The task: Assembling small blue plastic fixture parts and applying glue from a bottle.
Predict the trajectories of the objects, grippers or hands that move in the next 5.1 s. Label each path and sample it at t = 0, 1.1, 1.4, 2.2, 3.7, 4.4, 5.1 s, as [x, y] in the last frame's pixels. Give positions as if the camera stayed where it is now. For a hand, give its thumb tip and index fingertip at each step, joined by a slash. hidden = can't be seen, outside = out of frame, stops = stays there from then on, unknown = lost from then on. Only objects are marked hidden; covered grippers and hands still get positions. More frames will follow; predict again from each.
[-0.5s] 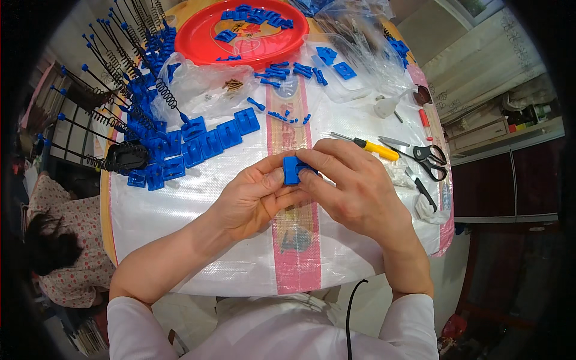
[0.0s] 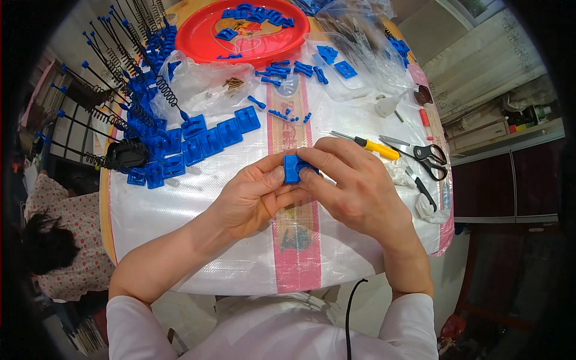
blue rectangular plastic plate: [296, 168] [295, 169] [293, 169] [296, 165] [297, 170] [285, 174] [285, 166]
left hand: [281, 165]/[302, 154] [281, 165]/[301, 153] [280, 167]/[300, 152] [279, 165]/[297, 148] [288, 179]/[295, 151] [289, 177]/[293, 147] [288, 171]/[279, 142]
right hand: [319, 190]/[317, 174] [320, 193]/[318, 176] [316, 189]/[314, 176] [313, 182]/[309, 145] [310, 184]/[315, 155] [311, 159]/[306, 158] [306, 165]/[303, 163]

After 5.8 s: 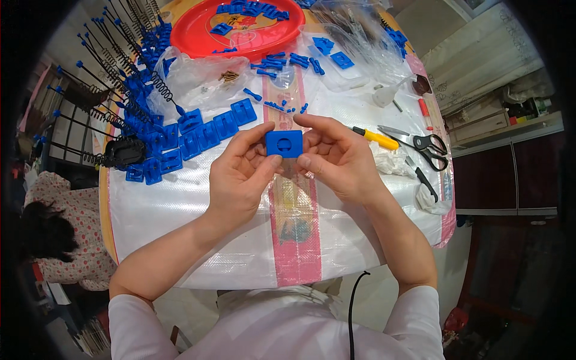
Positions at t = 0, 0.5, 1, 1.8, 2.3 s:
left hand: [279, 159]/[272, 124] [275, 153]/[273, 128] [274, 151]/[277, 133] [274, 149]/[278, 137] [275, 148]/[278, 138]
right hand: [302, 158]/[296, 125] [299, 151]/[297, 148] [298, 151]/[303, 155] [299, 149]/[297, 151] [296, 157]/[289, 133]

